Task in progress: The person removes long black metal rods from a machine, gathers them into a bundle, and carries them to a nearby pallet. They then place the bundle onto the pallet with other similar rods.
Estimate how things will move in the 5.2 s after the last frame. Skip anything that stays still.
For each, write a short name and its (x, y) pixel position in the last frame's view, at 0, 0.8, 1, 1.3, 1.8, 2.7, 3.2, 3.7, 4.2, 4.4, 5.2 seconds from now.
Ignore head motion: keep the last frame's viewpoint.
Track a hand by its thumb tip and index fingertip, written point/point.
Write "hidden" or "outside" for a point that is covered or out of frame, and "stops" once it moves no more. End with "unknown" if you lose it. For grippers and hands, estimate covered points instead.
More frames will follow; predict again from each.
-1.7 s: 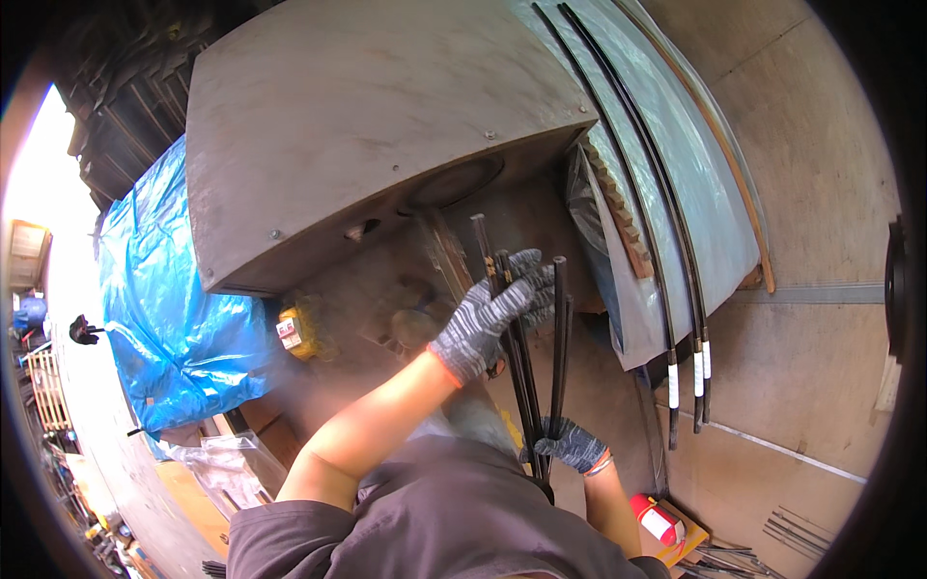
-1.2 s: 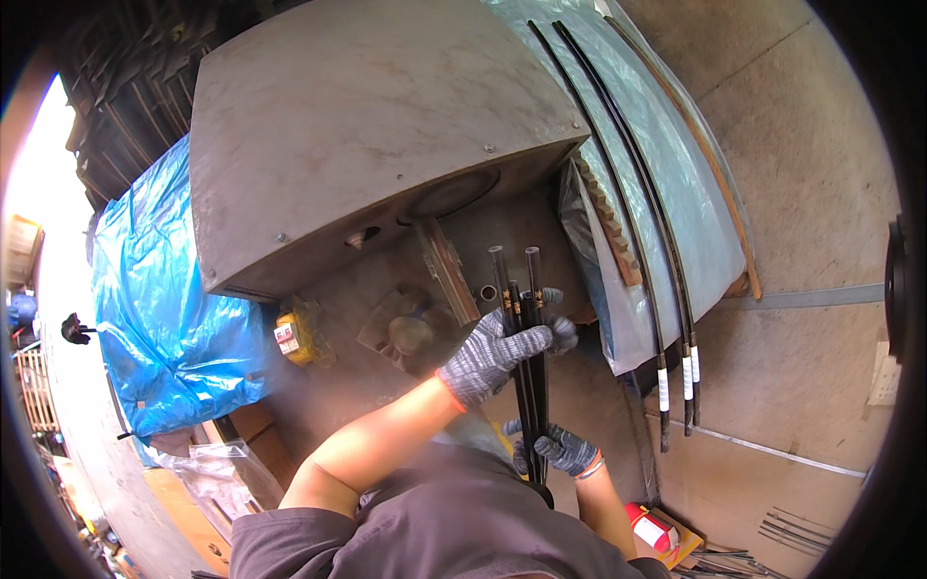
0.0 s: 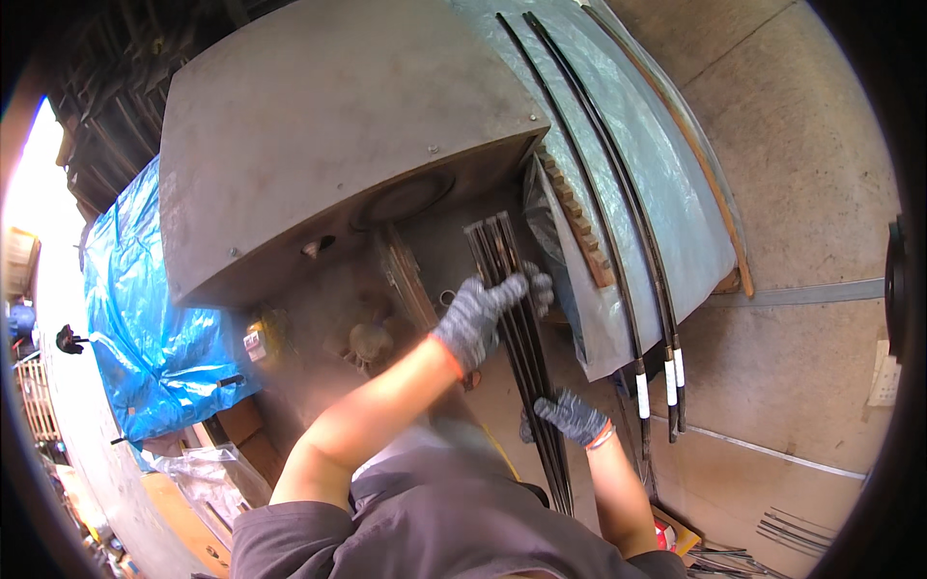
bundle of long black rods: (532, 369) (505, 399) (504, 400) (505, 395) (504, 394) (502, 403) (503, 406) (508, 401) stops
left hand: (523, 276)/(530, 269) (490, 306)/(499, 285) (490, 310)/(495, 288) (492, 304)/(494, 286) (490, 298)/(494, 283) (471, 299)/(484, 275) (425, 257)/(476, 263) (449, 287)/(463, 276) (460, 299)/(469, 276) (462, 295)/(471, 279) (452, 283)/(478, 278)
right hand: (535, 408)/(529, 416) (519, 461)/(506, 454) (519, 458)/(506, 453) (522, 451)/(508, 451) (517, 462)/(507, 452) (520, 462)/(510, 455) (519, 464)/(508, 460) (519, 458)/(510, 456) (519, 456)/(508, 454) (517, 459)/(506, 458) (525, 458)/(511, 458)

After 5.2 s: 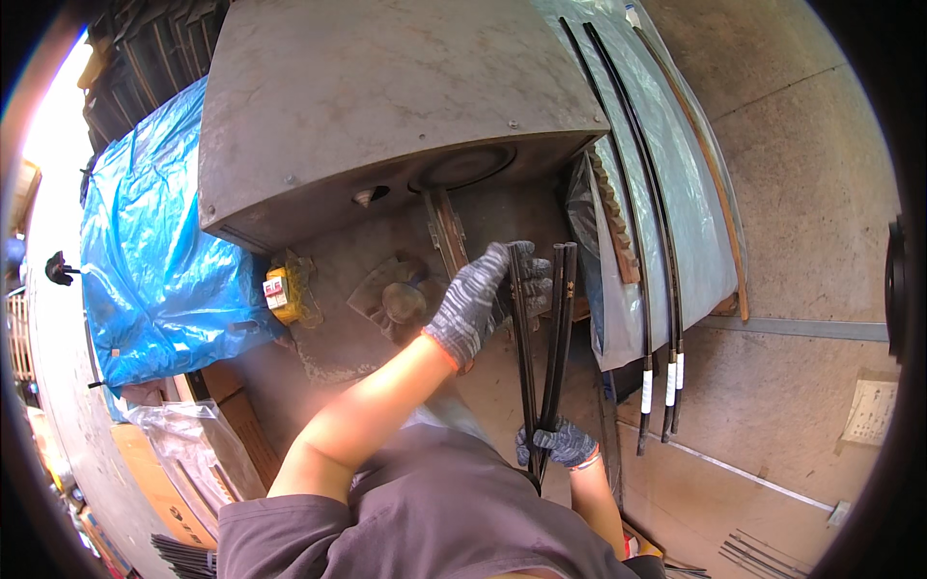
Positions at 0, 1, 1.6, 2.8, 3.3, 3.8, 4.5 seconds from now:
bundle of long black rods: (540, 379) (533, 380) (528, 382) (522, 383) (514, 386) (452, 337) (650, 211)
left hand: (512, 252)/(533, 253) (534, 284)/(533, 274) (546, 290)/(548, 273) (540, 293)/(539, 283) (527, 303)/(530, 287) (379, 152)/(399, 149) (501, 356)/(501, 327)
right hand: (537, 439)/(520, 439) (528, 442)/(511, 440) (525, 446)/(508, 443) (517, 445)/(500, 442) (506, 451)/(491, 441) (522, 490)/(535, 475) (655, 354)/(668, 343)

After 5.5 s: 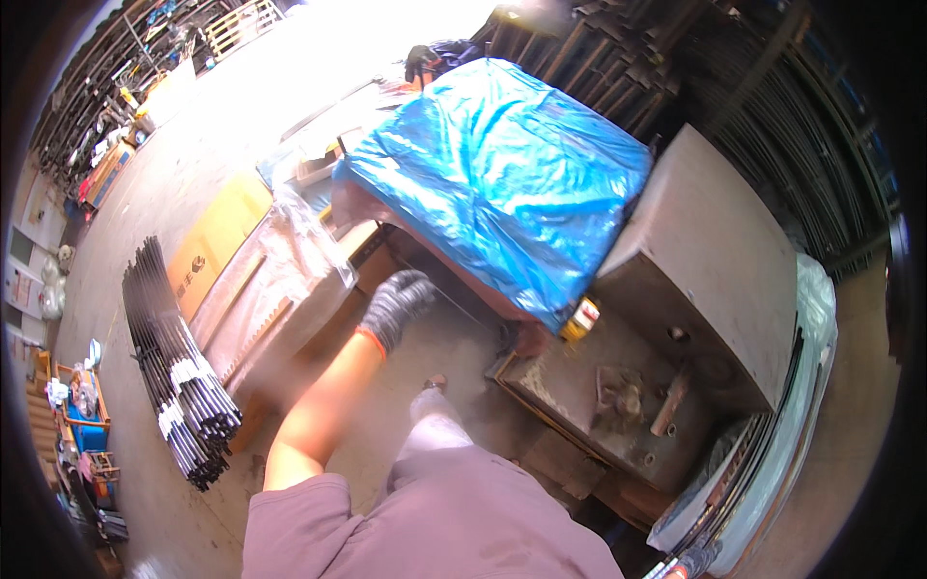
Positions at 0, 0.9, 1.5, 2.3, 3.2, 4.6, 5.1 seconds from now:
bundle of long black rods: (753, 470) (721, 503) stops
clear plastic strip: hidden hidden (402, 143) outside outside hidden hidden
left hand: (425, 284)/(425, 277) (349, 157)/(344, 158) (409, 159)/(419, 149) unknown
right hand: (704, 534)/(720, 538) (612, 538)/(619, 537) (567, 502)/(576, 495) unknown

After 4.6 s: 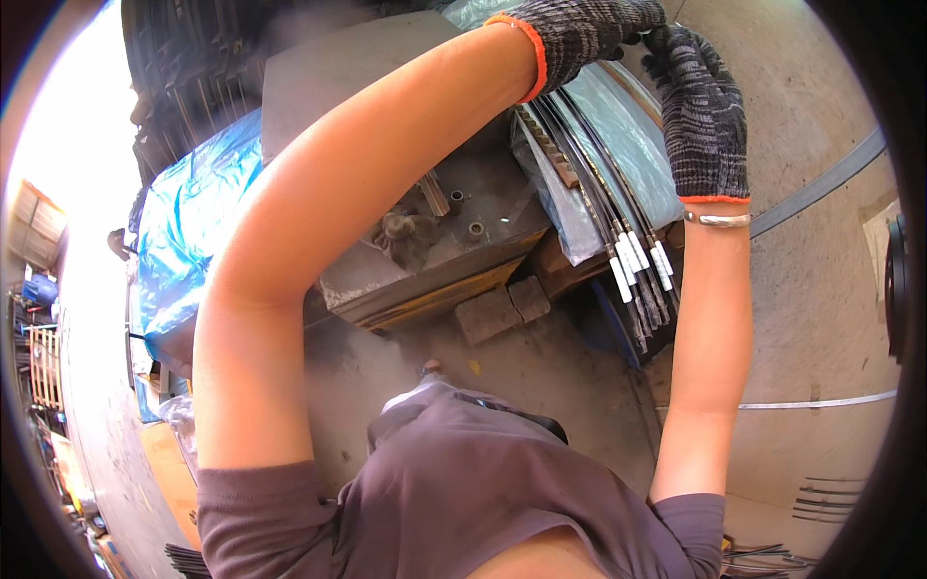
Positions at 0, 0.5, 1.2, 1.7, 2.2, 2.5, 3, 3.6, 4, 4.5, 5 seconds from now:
clear plastic strip: (645, 43) (670, 72) (632, 210) (586, 207) (624, 184) (673, 157) (676, 155) (669, 246) (630, 181) (614, 207) (540, 256)
left hand: (685, 5)/(674, 24) (702, 84)/(685, 82) (622, 195)/(615, 208) (564, 215)/(553, 231) (586, 171)/(597, 166) (650, 194)/(655, 194) (660, 183)/(671, 207) (665, 257)/(667, 244) (623, 219)/(632, 217) (574, 211)/(570, 227) (547, 265)/(547, 275)
right hand: (686, 47)/(666, 32) (699, 48)/(676, 25) (724, 162)/(710, 144) (694, 182)/(683, 168) (705, 121)/(696, 104) (767, 114)/(760, 94) (775, 135)/(772, 116) (772, 147)/(768, 124) (788, 166)/(779, 144) (712, 202)/(701, 194) (538, 279)/(513, 274)

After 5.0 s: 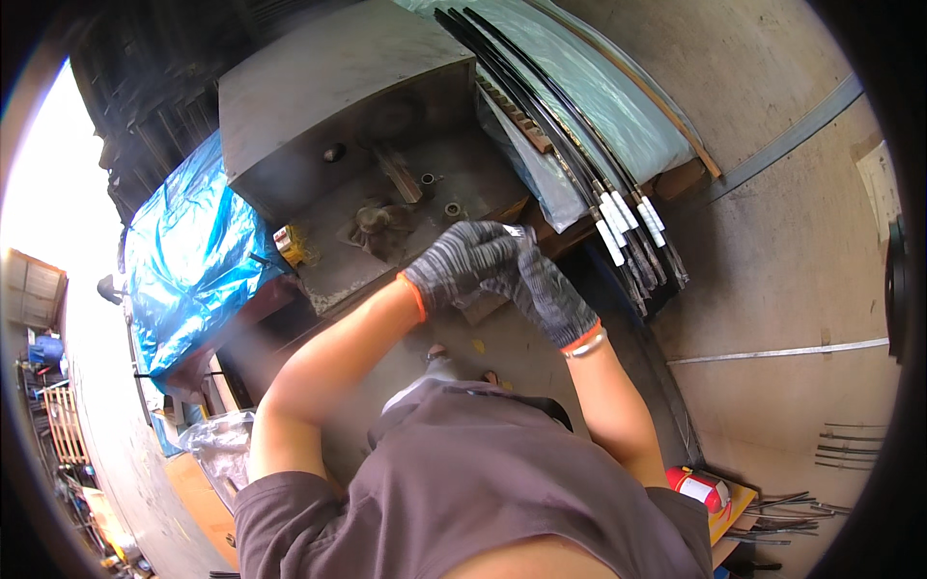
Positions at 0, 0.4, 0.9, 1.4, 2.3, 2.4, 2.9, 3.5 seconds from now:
bundle of long black rods: (574, 149) (574, 149) (574, 149) (551, 128) (557, 161) (573, 162) (594, 156) (573, 134)
clear plastic strip: (514, 232) (471, 241) (497, 163) (561, 165) (544, 179) (552, 179) (585, 181) hidden
left hand: (521, 241)/(524, 251) (437, 244)/(431, 226) (460, 177)/(490, 175) (531, 159)/(539, 160) (564, 164)/(568, 163) (573, 165)/(575, 166) (591, 179)/(593, 176) (597, 127)/(596, 112)
right hand: (517, 255)/(491, 254) (557, 186)/(522, 186) (551, 177)/(514, 175) (593, 139)/(587, 139) (581, 149)/(579, 162) (585, 155)/(582, 170) (613, 167)/(589, 182) (594, 143)/(596, 143)

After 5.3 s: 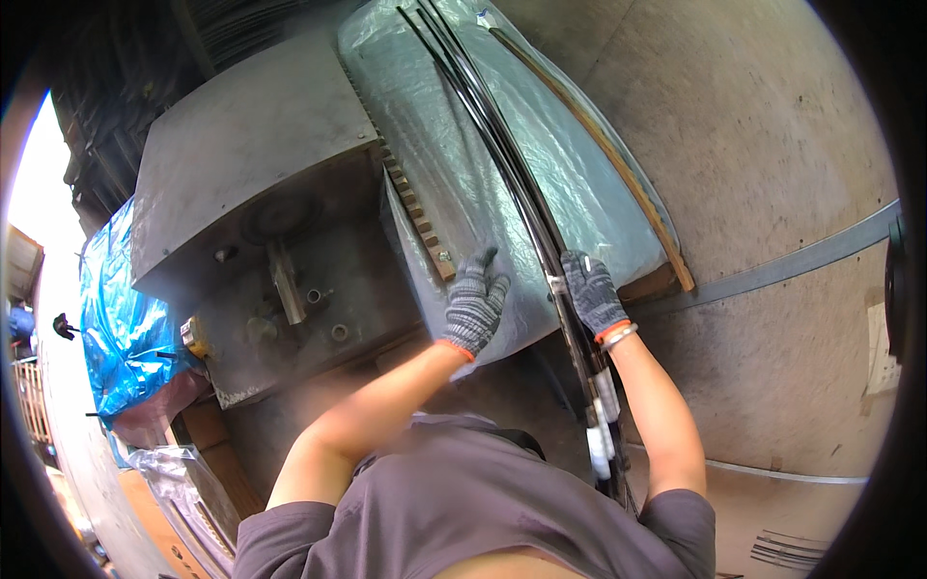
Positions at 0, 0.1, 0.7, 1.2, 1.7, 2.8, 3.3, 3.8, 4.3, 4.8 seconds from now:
bundle of long black rods: (549, 261) (525, 252) (485, 253) (475, 280) (468, 282) (475, 290) (477, 293) (485, 285) (481, 289) (484, 300)
clear plastic strip: (556, 282) (533, 276) (498, 248) (482, 287) (476, 289) (482, 298) (486, 297) (488, 294) (484, 295) (493, 305)
left hand: (502, 280)/(496, 250) (516, 260)/(526, 230) (504, 259)/(500, 224) (461, 274)/(462, 279) (454, 295)/(455, 295) (488, 283)/(483, 289) (452, 288)/(448, 277) (481, 273)/(483, 301) (503, 310)/(498, 303) (492, 298)/(488, 300)
right hand: (559, 273)/(560, 261) (537, 268)/(541, 258) (476, 254)/(474, 246) (509, 263)/(514, 279) (517, 280)/(515, 277) (490, 305)/(492, 297) (539, 275)/(539, 295) (504, 292)/(500, 300) (483, 317)/(488, 315) (544, 270)/(554, 248)

